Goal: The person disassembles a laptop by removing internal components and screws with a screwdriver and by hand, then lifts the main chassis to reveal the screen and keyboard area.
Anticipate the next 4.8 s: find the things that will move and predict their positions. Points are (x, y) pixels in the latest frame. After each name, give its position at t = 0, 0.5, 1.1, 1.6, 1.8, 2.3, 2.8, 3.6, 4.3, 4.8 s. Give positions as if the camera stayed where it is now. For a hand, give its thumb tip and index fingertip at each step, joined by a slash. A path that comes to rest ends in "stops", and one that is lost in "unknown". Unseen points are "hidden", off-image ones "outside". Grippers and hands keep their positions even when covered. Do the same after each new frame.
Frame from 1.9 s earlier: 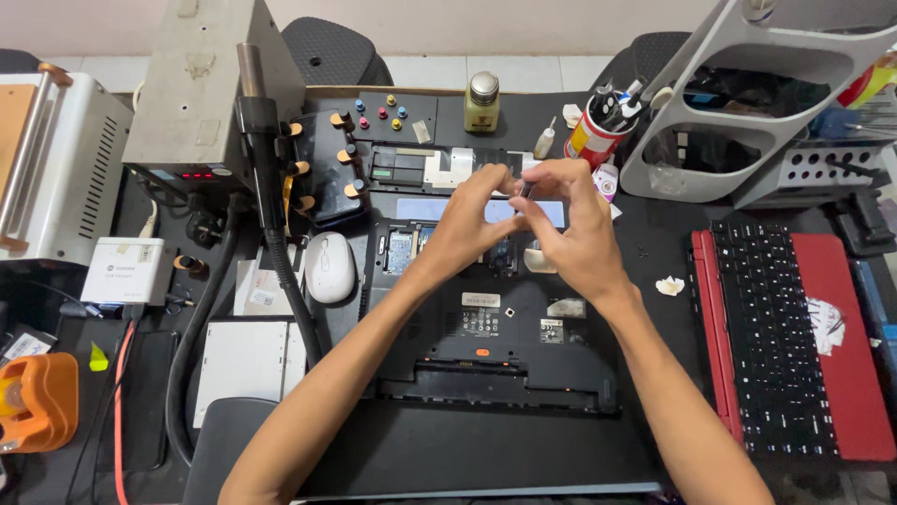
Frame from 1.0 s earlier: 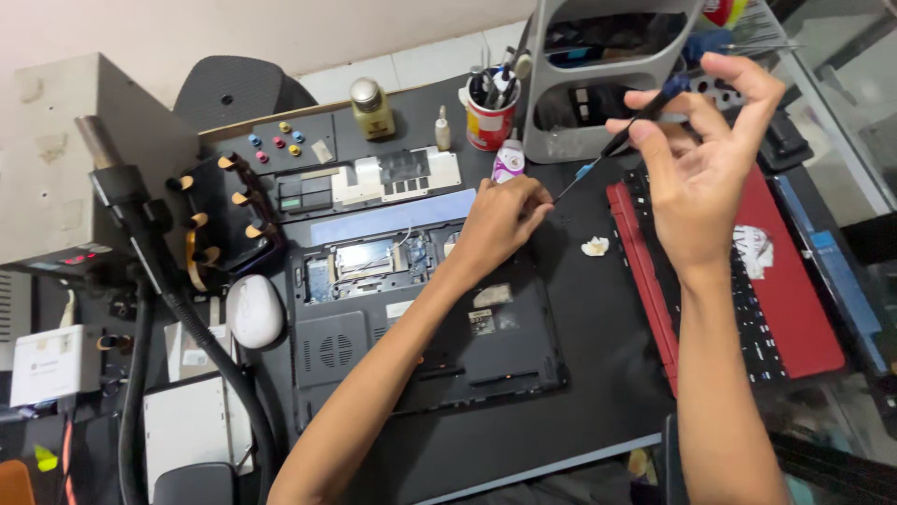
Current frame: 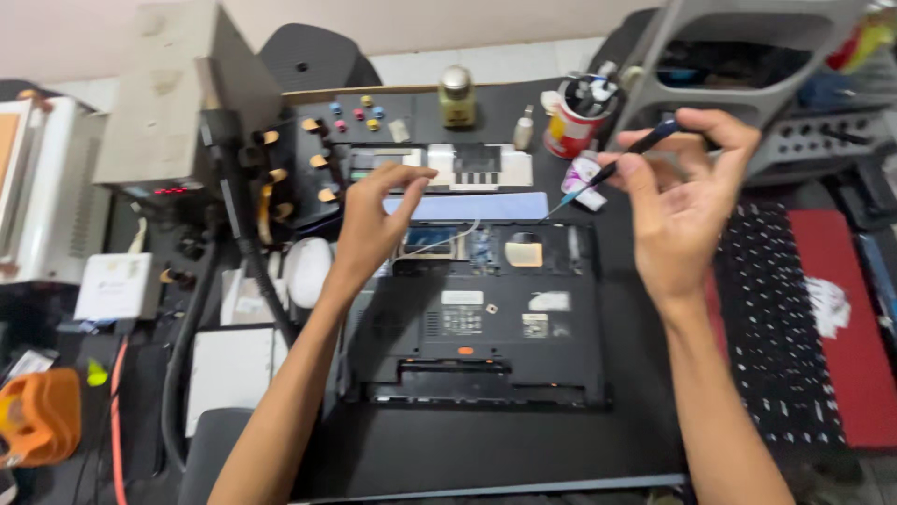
black and blue precision screwdriver: (610, 168) (410, 224) (384, 227) (391, 223) (380, 218) (379, 216) (389, 215) (380, 220) (600, 212) (885, 158)
left hand: (423, 183)/(431, 173) (326, 188)/(341, 169) (327, 189)/(340, 167) (384, 234)/(404, 215) (388, 231)/(409, 212) (375, 233)/(389, 199) (386, 232)/(403, 182) (398, 253)/(393, 223) (478, 286)/(471, 279) (616, 234)/(632, 222)
right hand: (626, 158)/(685, 120) (422, 223)/(439, 186) (391, 225)/(396, 192) (380, 213)/(393, 194) (381, 213)/(383, 195) (387, 209)/(393, 188) (386, 200)/(403, 183) (385, 213)/(379, 193) (635, 196)/(655, 176) outside

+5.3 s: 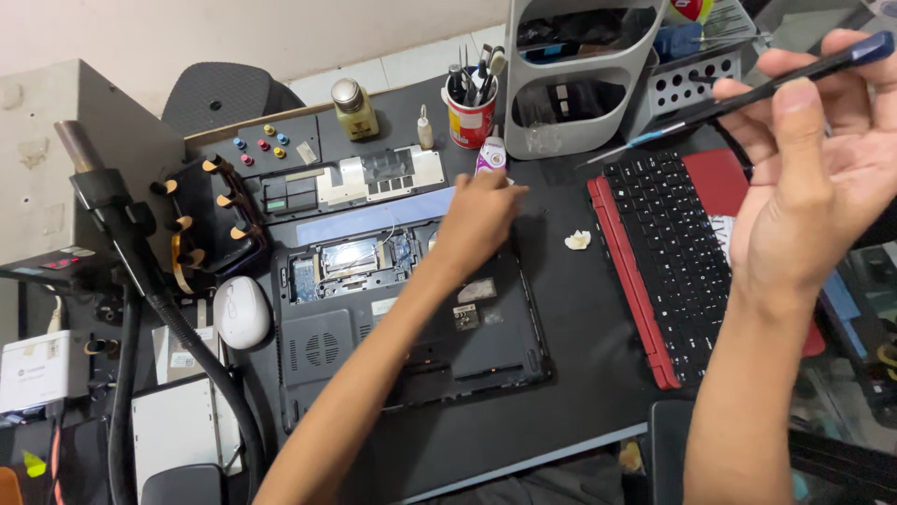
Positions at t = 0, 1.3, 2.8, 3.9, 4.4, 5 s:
black and blue precision screwdriver: (736, 102) (288, 216) (281, 208) (294, 215) (282, 214) (284, 211)
left hand: (516, 207)/(523, 191) (255, 210)/(264, 195) (313, 217)/(287, 218) (309, 237)/(296, 202) (299, 235)/(304, 210) (315, 224)/(293, 216)
right hand: (787, 110)/(823, 74) (297, 209)/(291, 170) (259, 218)/(265, 187) (272, 203)/(283, 176) (270, 206)/(267, 183) (262, 230)/(258, 191)

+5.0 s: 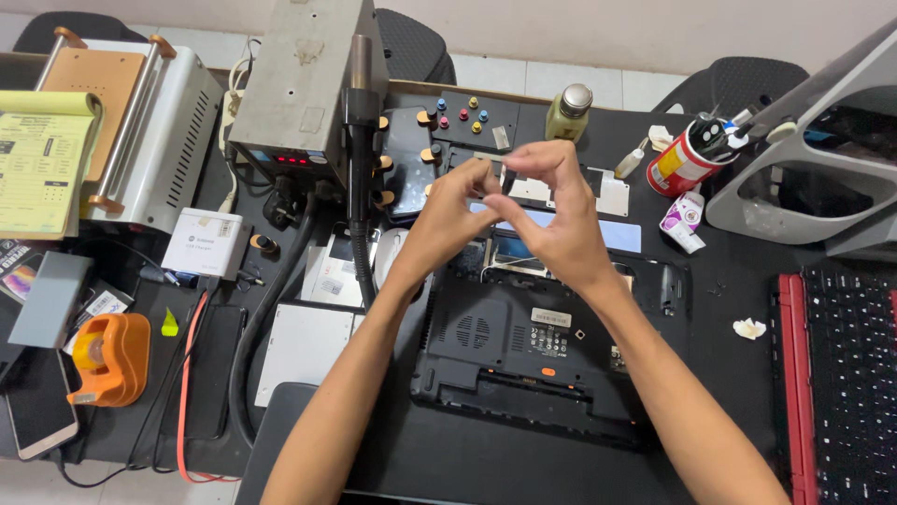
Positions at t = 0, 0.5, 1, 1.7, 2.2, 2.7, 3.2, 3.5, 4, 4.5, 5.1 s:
black and blue precision screwdriver: (505, 188) (580, 207) outside (818, 278) (764, 280) (747, 275) (742, 276) (752, 270) (755, 271) (808, 281) outside
left hand: (511, 208)/(492, 192) (526, 250)/(517, 246) (644, 304)/(641, 292) (685, 245)/(696, 236) (707, 244)/(710, 234) (737, 285)/(759, 273) (749, 298)/(734, 262) (735, 295)/(739, 274) (740, 298)/(737, 277) (680, 318)/(681, 293) (704, 276)/(698, 252)
right hand: (494, 200)/(518, 165) (600, 209)/(637, 178) outside (837, 272)/outside (770, 271)/(821, 252) (770, 276)/(810, 272) (753, 278)/(810, 267) (785, 279)/(821, 269) (782, 281)/(812, 268) (830, 273)/(894, 255) outside

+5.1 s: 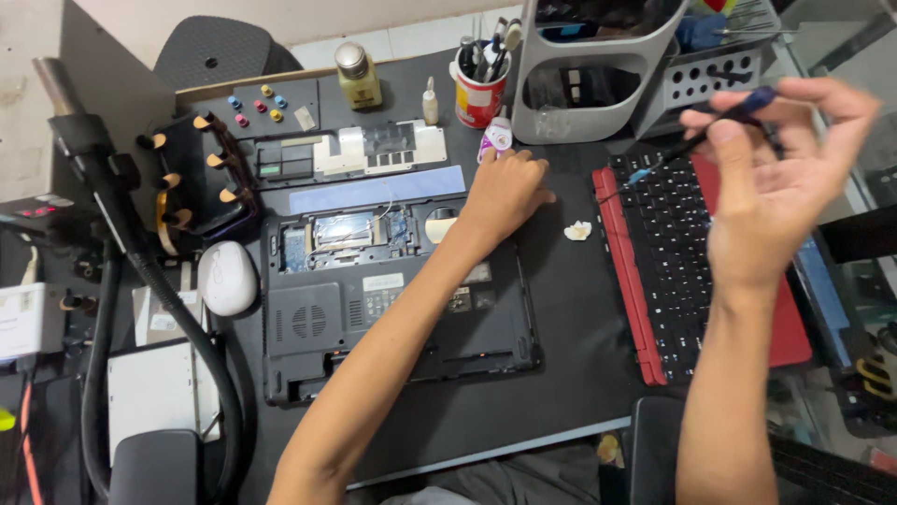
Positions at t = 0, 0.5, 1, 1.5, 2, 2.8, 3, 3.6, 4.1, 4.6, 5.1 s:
black and blue precision screwdriver: (687, 146) (623, 170) (427, 266) (318, 308) (312, 323) (239, 380) (229, 394) (229, 391) stops
left hand: (548, 198)/(537, 178) (367, 245)/(354, 255) (261, 326)/(260, 319) (259, 341)/(262, 331) (216, 334)/(217, 324) (214, 364)/(229, 360) (232, 406)/(259, 380) (243, 403)/(267, 370) (256, 425)/(246, 371) (263, 402)/(246, 380) (253, 414)/(256, 388)
right hand: (720, 133)/(786, 103) (668, 143)/(652, 130) (424, 224)/(436, 180) (333, 290)/(341, 266) (326, 314)/(345, 290) (251, 396)/(247, 376) (229, 413)/(224, 387) (229, 409)/(216, 401) (222, 397)/(217, 381) (228, 409)/(229, 387) (220, 413)/(225, 385)

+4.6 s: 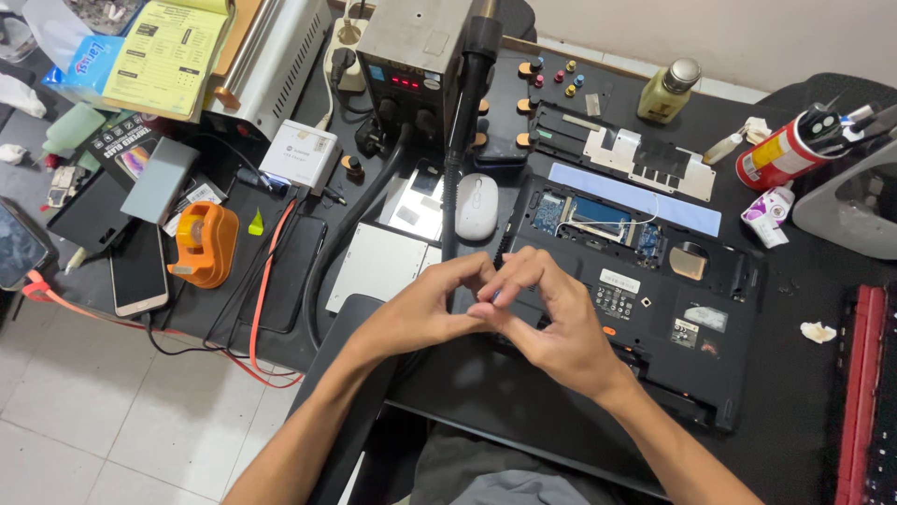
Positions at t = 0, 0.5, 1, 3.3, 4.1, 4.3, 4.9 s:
black and blue precision screwdriver: (489, 299) (490, 296) (478, 300) outside (515, 296) (421, 267) (400, 230)
left hand: (500, 322)/(487, 296) (492, 328)/(492, 307) (492, 330)/(478, 292) (801, 287)/(788, 268) (368, 192)/(346, 184) (369, 213)/(363, 203) (390, 228)/(383, 214)
right hand: (486, 313)/(508, 296) (479, 312)/(502, 292) (469, 326)/(492, 304) outside (482, 304)/(469, 278) (402, 294)/(414, 242) (388, 290)/(391, 222)

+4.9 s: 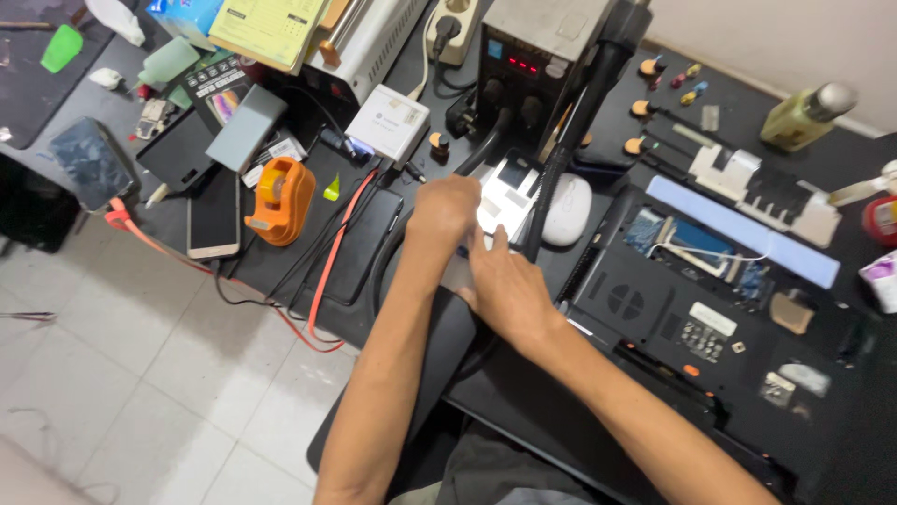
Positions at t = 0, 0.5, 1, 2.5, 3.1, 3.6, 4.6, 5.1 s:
black and blue precision screwdriver: (493, 237) (480, 202) (540, 151) outside outside outside outside outside
silver laptop optical drive: (451, 252) (460, 228) (502, 150) outside outside outside outside outside
left hand: (467, 224)/(462, 209) (461, 204)/(464, 189) (496, 179)/(487, 132) outside outside outside (832, 430)/(840, 410) (802, 439)/(815, 425)
right hand: (461, 293)/(479, 223) (469, 231)/(490, 196) (501, 174)/(518, 146) outside outside outside outside outside

